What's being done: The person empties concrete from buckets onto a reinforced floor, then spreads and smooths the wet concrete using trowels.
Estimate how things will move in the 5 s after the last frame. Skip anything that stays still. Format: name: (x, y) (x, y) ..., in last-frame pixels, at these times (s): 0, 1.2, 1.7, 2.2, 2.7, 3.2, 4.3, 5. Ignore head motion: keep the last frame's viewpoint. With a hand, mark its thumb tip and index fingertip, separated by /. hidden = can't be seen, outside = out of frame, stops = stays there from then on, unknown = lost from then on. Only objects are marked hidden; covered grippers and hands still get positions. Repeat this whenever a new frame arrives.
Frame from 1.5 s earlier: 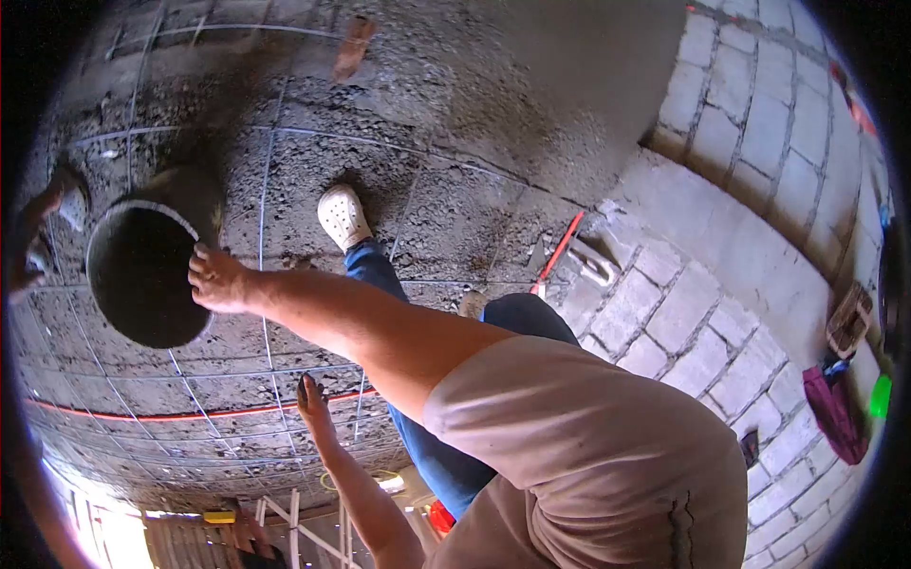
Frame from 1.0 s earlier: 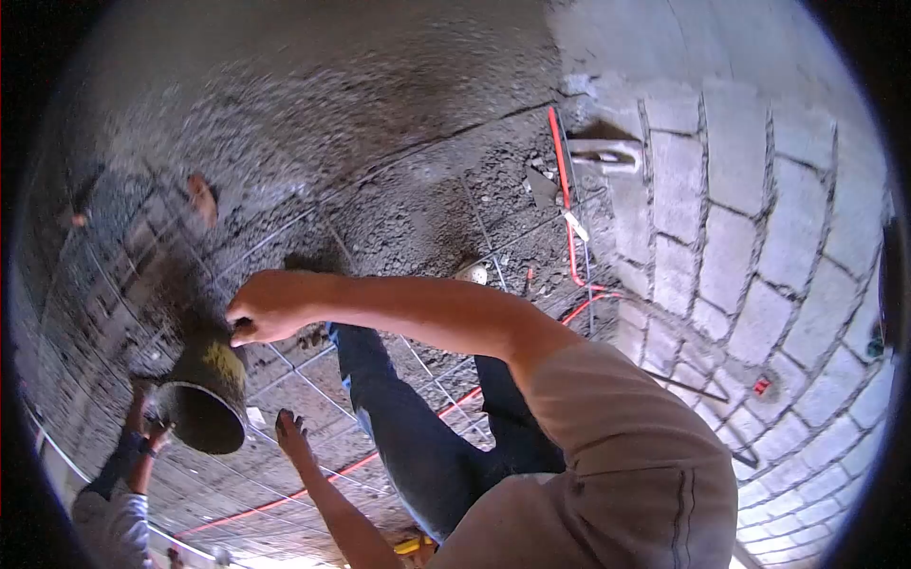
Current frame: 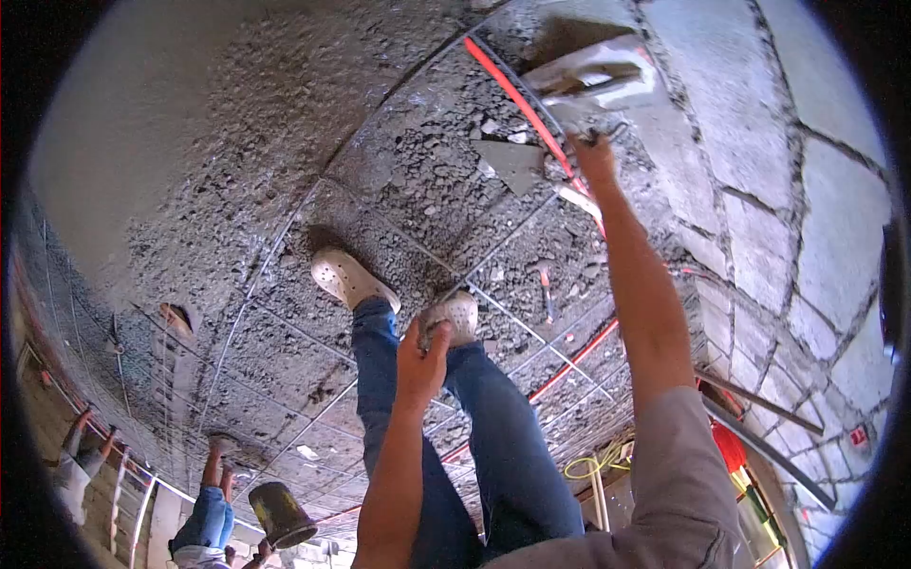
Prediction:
rectangular finishing trowel: (594, 78) (320, 59) outside (270, 20) (189, 104) (261, 6) (165, 100) (130, 203)
left hand: (444, 327)/(438, 315) (244, 289)/(259, 281) (350, 235)/(357, 232) (309, 226)/(321, 228) (278, 227)/(291, 231) (192, 233)/(187, 231) (212, 318)/(201, 315) (224, 367)/(218, 357)
right hand: (566, 135)/(594, 132) (320, 12)/(334, 36) outside (256, 17)/(268, 9) (185, 102)/(183, 86) (249, 6)/outside (156, 99)/(160, 93) (118, 212)/(118, 202)

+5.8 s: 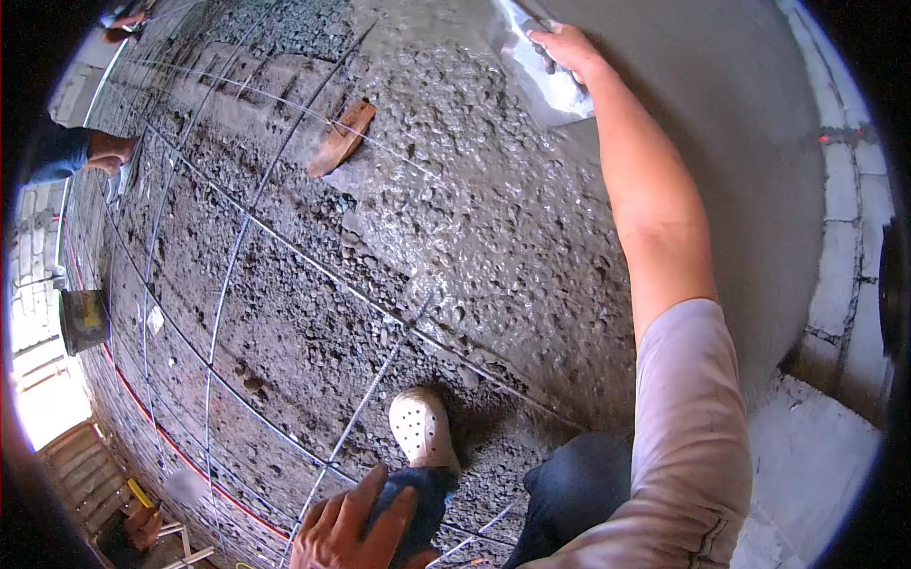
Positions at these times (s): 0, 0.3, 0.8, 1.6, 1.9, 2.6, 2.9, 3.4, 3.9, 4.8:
rectangular finishing trowel: (541, 60) (535, 130) (707, 371) (695, 205) (663, 120) (576, 34) (536, 19) (507, 7) (557, 41) (696, 214)
left hand: (418, 554)/(411, 490) (482, 512)/(467, 458) (563, 556)/(558, 529) (467, 495)/(457, 456) (461, 453)/(455, 403) (453, 371)/(450, 330) (446, 342)/(446, 303) (435, 301)/(445, 268) (449, 305)/(454, 274) (480, 378)/(469, 338)
right hand: (528, 34)/(533, 35) (541, 122)/(531, 107) (719, 385)/(718, 364) (713, 197)/(716, 203) (675, 109)/(680, 117) (579, 21)/(587, 27) (539, 0)/(547, 5) outside (577, 20)/(592, 22) (704, 210)/(713, 217)

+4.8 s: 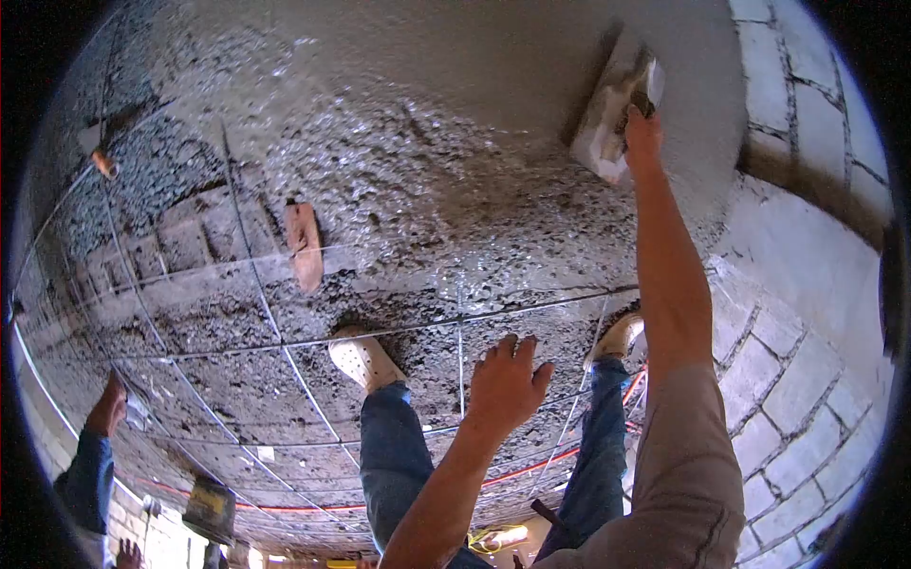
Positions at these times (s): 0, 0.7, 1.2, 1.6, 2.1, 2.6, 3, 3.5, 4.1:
rectangular finishing trowel: (616, 105) (402, 69) (367, 100) (361, 175) (404, 90) (496, 73) (612, 103) (679, 178) (437, 36)
left hand: (550, 366)/(526, 342) (527, 367)/(504, 339) (525, 367)/(504, 340) (536, 365)/(514, 340) (538, 370)/(525, 345) (524, 363)/(511, 338) (553, 350)/(529, 330) (569, 345)/(550, 323) (521, 340)/(510, 318)
right hand: (623, 103)/(632, 99) (390, 45)/(400, 21) (360, 87)/(358, 53) (380, 185)/(361, 160) (382, 96)/(397, 57) (476, 72)/(511, 45) (606, 98)/(635, 91) (683, 176)/(694, 179) (417, 43)/(437, 9)

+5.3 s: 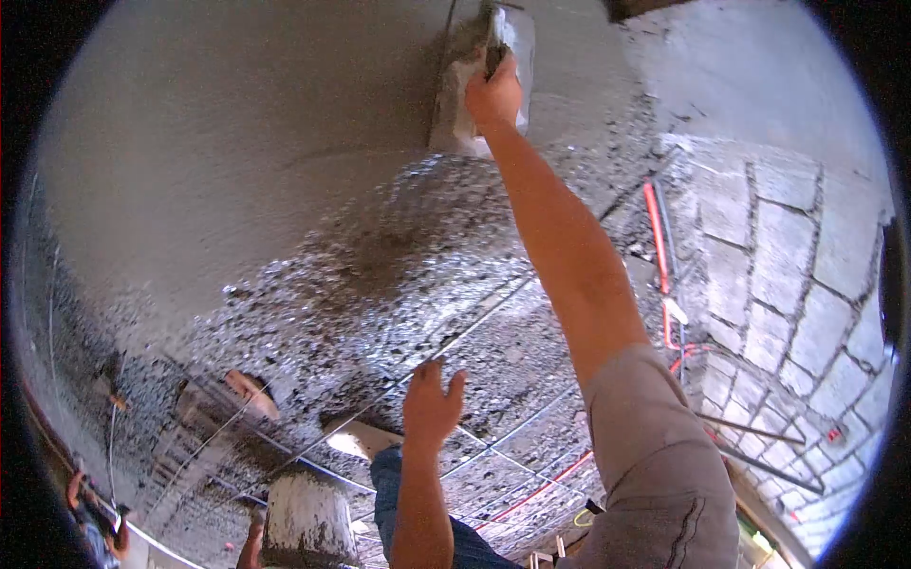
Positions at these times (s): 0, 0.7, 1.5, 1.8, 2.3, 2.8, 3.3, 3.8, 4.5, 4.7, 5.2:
rectangular finishing trowel: (484, 78) (527, 99) (599, 112) (600, 139) (564, 168) (510, 319) (527, 331) (597, 267) (513, 353) (504, 360) (532, 363)
pointed trowel with pale handle: (659, 293) (659, 293) (659, 293) (659, 293) (659, 293) (659, 293) (659, 293) (643, 280) (643, 270) (612, 271) (621, 271)
left hand: (460, 374)/(438, 363) (491, 358)/(467, 349) (522, 354)/(502, 347) (518, 364)/(495, 361) (542, 410)/(524, 403) (486, 361)/(488, 356) (545, 342)/(514, 347) (618, 275)/(582, 276) (528, 356)/(499, 348) (516, 372)/(492, 367) (542, 373)/(514, 370)
right hand: (481, 70)/(500, 55) (525, 98)/(536, 75) (602, 104)/(607, 97) (605, 135)/(609, 119) (562, 175)/(565, 143) (526, 359)/(516, 334) (665, 275)/(665, 249) (666, 310)/(669, 296) (678, 284)/(677, 267) (641, 278)/(639, 261) (650, 284)/(649, 267)

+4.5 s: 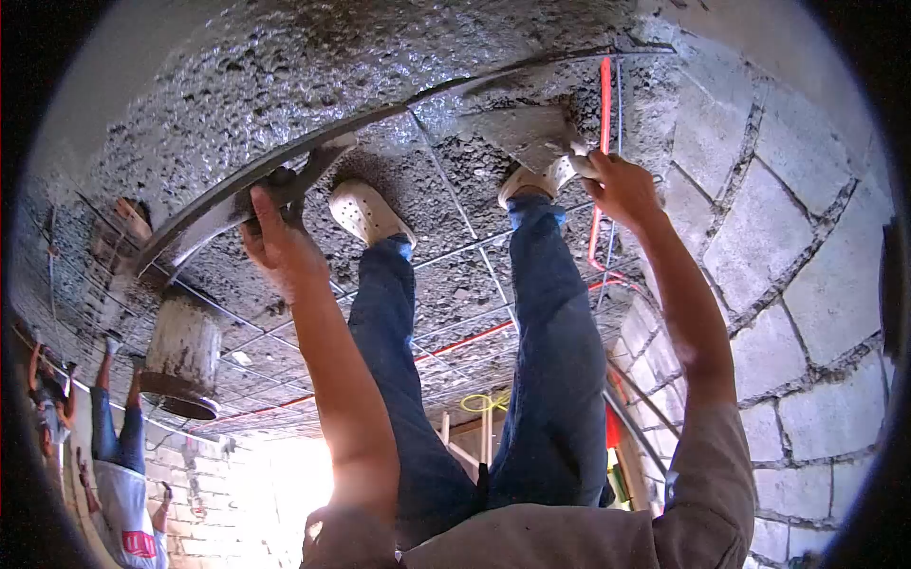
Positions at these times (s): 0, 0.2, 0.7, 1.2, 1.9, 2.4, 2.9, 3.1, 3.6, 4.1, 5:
rectangular finishing trowel: (256, 185) (275, 194) (327, 207) (390, 154) (408, 149) (410, 139) (409, 128) (410, 127) (408, 125) (408, 127) (401, 124)
pointed trowel with pale handle: (541, 144) (509, 134) (519, 139) (624, 36) outside outside outside outside outside outside outside
left hand: (256, 190)/(255, 178) (274, 210)/(268, 201) (324, 220)/(309, 210) (383, 166)/(373, 164) (411, 152)/(387, 152) (404, 143)/(388, 143) (405, 131)/(395, 131) (409, 133)/(398, 131) (407, 130)/(399, 130) (404, 131)/(395, 129) (396, 126)/(392, 128)
right hand: (588, 181)/(595, 161) (545, 157)/(550, 136) (556, 168)/(564, 150) (652, 85)/(660, 76) (633, 0)/(636, 6) outside outside outside outside outside outside

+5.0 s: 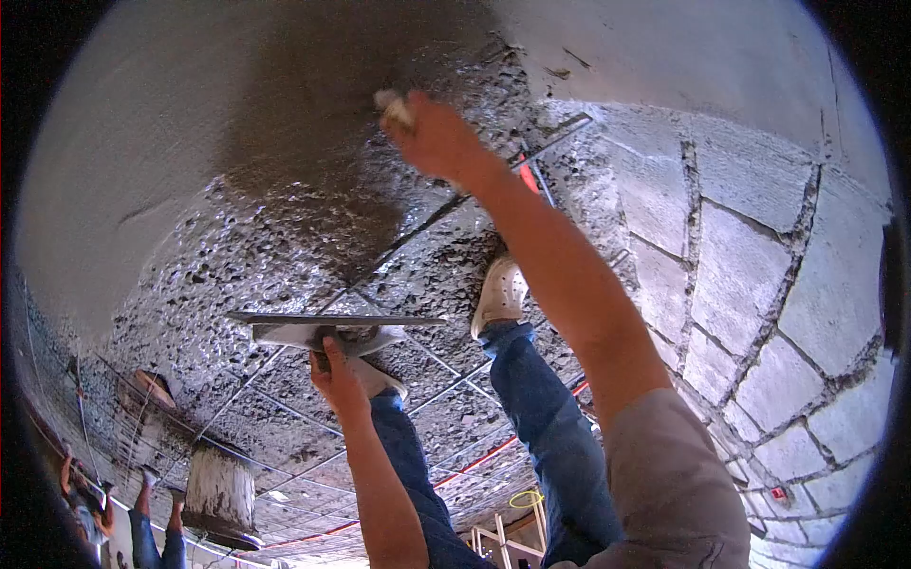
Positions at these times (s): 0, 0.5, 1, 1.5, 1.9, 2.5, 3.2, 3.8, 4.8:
rectangular finishing trowel: (333, 329) (329, 330) (275, 375) (284, 375) (297, 357) (302, 357) (302, 351) (304, 348) (313, 339)
pointed trowel with pale handle: (382, 94) (439, 158) (453, 282) (460, 285) (499, 180) (520, 129) (491, 140) (502, 123) (473, 114)
left hand: (326, 338)/(330, 329) (314, 340)/(316, 331) (257, 390)/(262, 371) (266, 392)/(267, 380) (275, 369)/(277, 358) (280, 367)/(284, 356) (281, 363)/(287, 350) (282, 360)/(287, 346) (289, 351)/(294, 334)
right hand: (389, 121)/(417, 109) (478, 212)/(492, 193) (498, 301)/(500, 281) (499, 311)/(496, 287) (536, 235)/(542, 219) (541, 187)/(544, 190) (528, 196)/(530, 196) (536, 172)/(539, 177) (483, 165)/(476, 177)

